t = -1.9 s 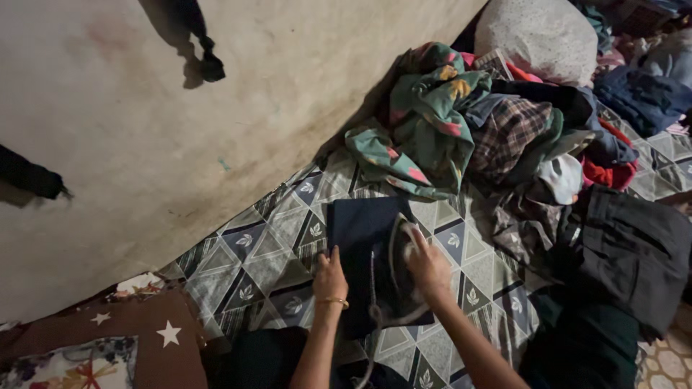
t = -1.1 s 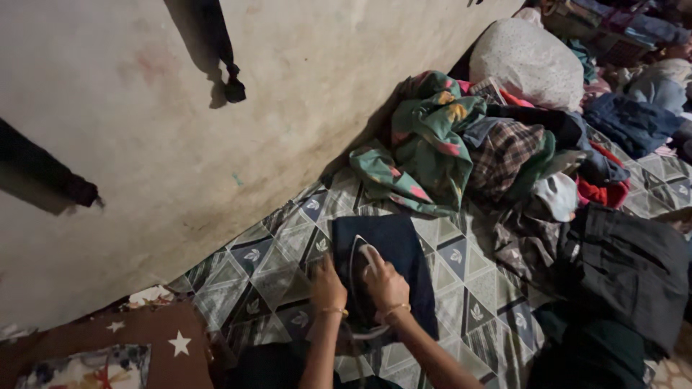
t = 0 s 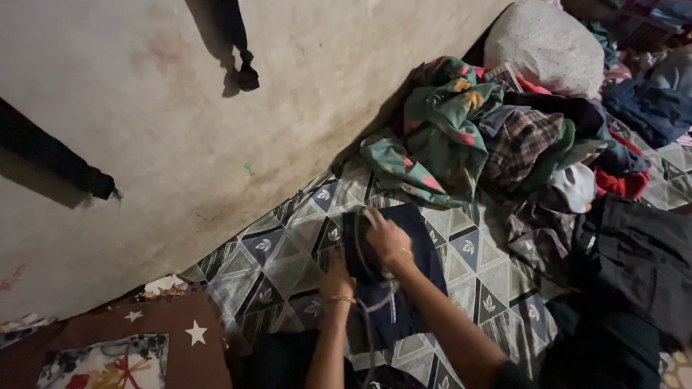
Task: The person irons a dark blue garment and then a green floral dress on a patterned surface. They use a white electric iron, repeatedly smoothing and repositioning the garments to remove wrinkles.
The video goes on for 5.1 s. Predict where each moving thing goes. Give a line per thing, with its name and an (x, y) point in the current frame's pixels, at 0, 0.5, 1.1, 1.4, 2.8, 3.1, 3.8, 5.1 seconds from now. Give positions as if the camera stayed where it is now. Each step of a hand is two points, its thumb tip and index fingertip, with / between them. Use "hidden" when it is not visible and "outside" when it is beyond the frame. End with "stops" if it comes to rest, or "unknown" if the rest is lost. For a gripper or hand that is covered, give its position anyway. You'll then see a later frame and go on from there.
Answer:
white and black electric iron: (371, 244) (398, 243) (448, 306) (413, 266) (247, 239) stops
folded dark blue garment: (396, 274) (396, 274) (396, 274) (396, 274) (391, 277) (394, 271) (660, 231) (651, 254)
green floral garment: (435, 134) (435, 134) (435, 134) (435, 134) (435, 134) (435, 134) (435, 134) (423, 175)
left hand: (351, 277)/(334, 250) (343, 268)/(338, 245) (344, 265)/(340, 251) (398, 279)/(387, 276) (313, 250)/(292, 240) (381, 323)/(352, 319) (568, 222)/(545, 200) (354, 267)/(343, 247)
right hand: (374, 229)/(372, 209) (397, 233)/(403, 211) (452, 286)/(456, 264) (411, 281)/(431, 258) (418, 222)/(415, 231) (412, 219)/(408, 220) outside (398, 286)/(391, 281)

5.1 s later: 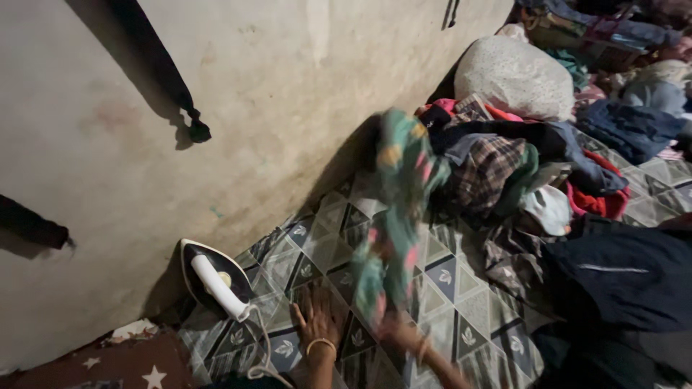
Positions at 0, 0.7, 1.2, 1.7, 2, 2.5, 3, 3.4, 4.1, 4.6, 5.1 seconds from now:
green floral garment: (396, 211) (406, 324) (418, 356) (418, 361) (436, 374) (421, 332) (435, 347) outside (496, 88) (439, 244) (424, 306)
left hand: (335, 308)/(323, 289) outside/(423, 385) (408, 385)/(405, 368) (352, 323)/(338, 307) (423, 349)/(420, 316) (392, 353)/(382, 348) outside/(439, 379) outside (342, 32)/(322, 40) (374, 364)/(369, 360) (364, 368)/(357, 358)
right hand: (382, 326)/(375, 321) (473, 292)/(473, 285) (446, 293)/(439, 291) (508, 314)/(511, 313) (531, 319)/(542, 298) (430, 306)/(421, 295) (454, 367)/(428, 339) outside (581, 156)/(585, 124) (558, 355)/(550, 341) outside/(466, 376)

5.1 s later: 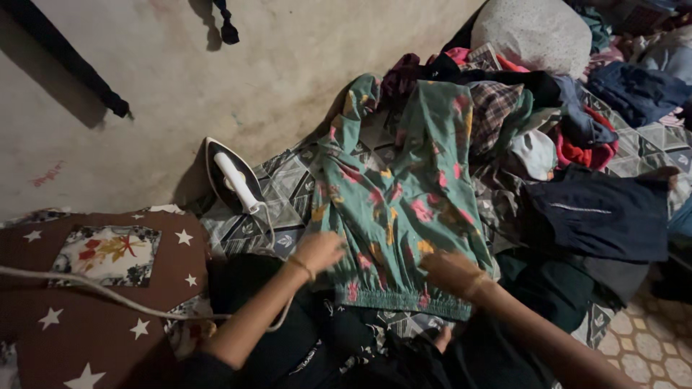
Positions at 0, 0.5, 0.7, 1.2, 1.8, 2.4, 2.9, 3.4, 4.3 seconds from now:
green floral garment: (398, 211) (404, 210) (401, 213) (397, 203) (395, 198) (394, 195) (391, 195) (395, 206) (388, 212)
left hand: (341, 256)/(337, 250) (318, 196)/(309, 205) (319, 197)/(310, 203) (320, 171)/(309, 178) (312, 165)/(294, 152) (331, 227)/(331, 232) (324, 232)/(307, 226) (329, 233)/(317, 216) (289, 194)/(266, 188)
right hand: (424, 277)/(423, 269) (367, 191)/(368, 179) (372, 182)/(380, 176) (437, 162)/(442, 161) (391, 157)/(398, 142) (385, 290)/(384, 254) (388, 288)/(377, 261) (385, 280)/(387, 275) (407, 220)/(415, 206)

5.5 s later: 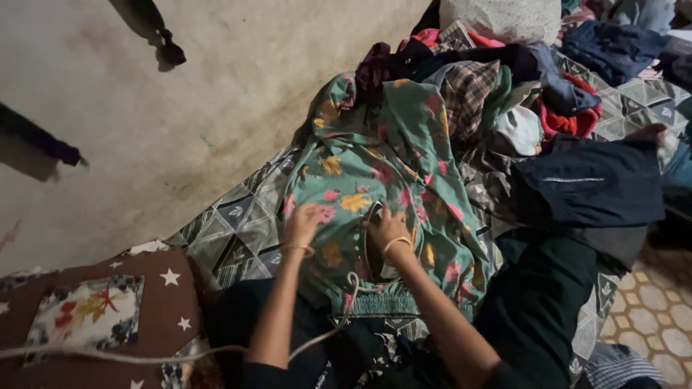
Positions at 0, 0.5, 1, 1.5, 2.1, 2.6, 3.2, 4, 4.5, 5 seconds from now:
white and black electric iron: (379, 240) (378, 241) (374, 225) (370, 189) (339, 201) (333, 248) (326, 261) (303, 253) (318, 258) (318, 223)
green floral garment: (381, 205) (379, 204) (371, 195) (372, 201) (368, 200) (371, 198) (357, 191) stops
left hand: (318, 211)/(315, 208) (302, 237)/(300, 213) (297, 232)/(287, 206) (296, 237)/(284, 209) (294, 241)/(284, 207) (294, 243)/(284, 208) (275, 223)/(253, 200) (269, 210)/(249, 197) (268, 208)/(252, 197) (278, 214)/(264, 204)
right hand: (369, 222)/(388, 203) (384, 236)/(383, 214) (380, 219)/(379, 201) (372, 187)/(374, 168) (337, 193)/(335, 175) (334, 236)/(325, 216) (322, 258)/(316, 235) (293, 246)/(287, 229) (311, 255)/(304, 235) (313, 218)/(305, 201)

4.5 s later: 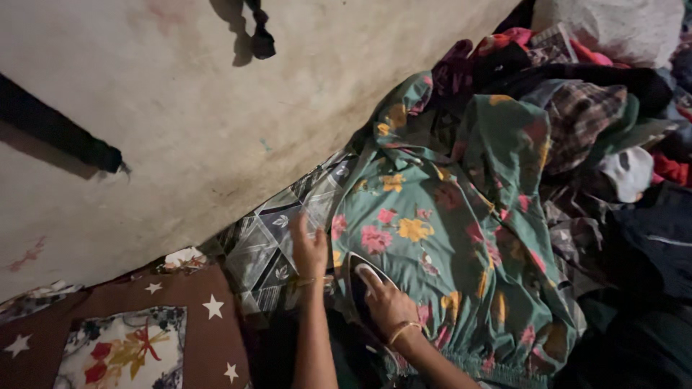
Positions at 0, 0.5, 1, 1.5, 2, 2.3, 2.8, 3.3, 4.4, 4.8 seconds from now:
white and black electric iron: (372, 293) (373, 251) (396, 236) (435, 232) (459, 253) (461, 234) (468, 284) (222, 227) (237, 234) (237, 234)
green floral garment: (446, 240) (446, 240) (439, 234) (437, 235) (439, 232) (441, 237) (442, 242) (444, 238) (438, 239) (470, 258)
left hand: (320, 228)/(303, 213) (326, 232)/(312, 218) (336, 243)/(325, 221) (331, 247)/(328, 221) (331, 248)/(326, 220) (331, 244)/(325, 220) (335, 243)/(322, 219) (348, 246)/(330, 222) (336, 238)/(323, 227) (342, 250)/(323, 228)
right hand: (367, 291)/(360, 266) (371, 247)/(364, 226) (400, 225)/(396, 203) (438, 220)/(440, 201) (464, 241)/(468, 217) (465, 222)/(468, 201) (456, 266)/(470, 230) (248, 252)/(248, 223) (502, 235)/(525, 235) (625, 275)/(635, 262)

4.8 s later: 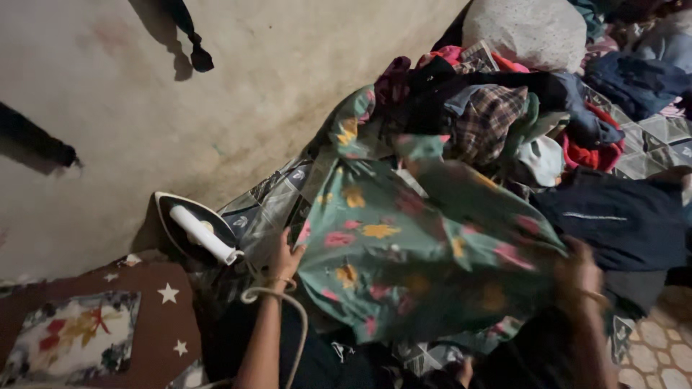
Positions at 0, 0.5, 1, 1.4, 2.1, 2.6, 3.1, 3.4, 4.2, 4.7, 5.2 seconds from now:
green floral garment: (416, 243) (435, 276) (435, 268) (427, 270) (445, 269) (396, 239) (401, 252) (408, 249) (415, 238) (423, 249) (427, 259)
left hand: (307, 246)/(289, 227) (273, 314)/(263, 295) (346, 251)/(335, 247) (326, 272)/(323, 263) (358, 169)/(361, 173) (374, 84)/(367, 75) (335, 192)/(314, 177) (340, 204)/(320, 180) (325, 198)/(319, 215) (329, 293)/(320, 286) (357, 231)/(352, 221)
right hand: (558, 254)/(566, 241) (557, 297)/(553, 294) (409, 221)/(420, 208) (458, 232)/(444, 233) (417, 290)/(418, 276) (415, 221)/(419, 222) (453, 213)/(460, 202) (503, 194)/(513, 182) (438, 197)/(440, 200) (467, 279)/(460, 274) (436, 223)/(443, 217)

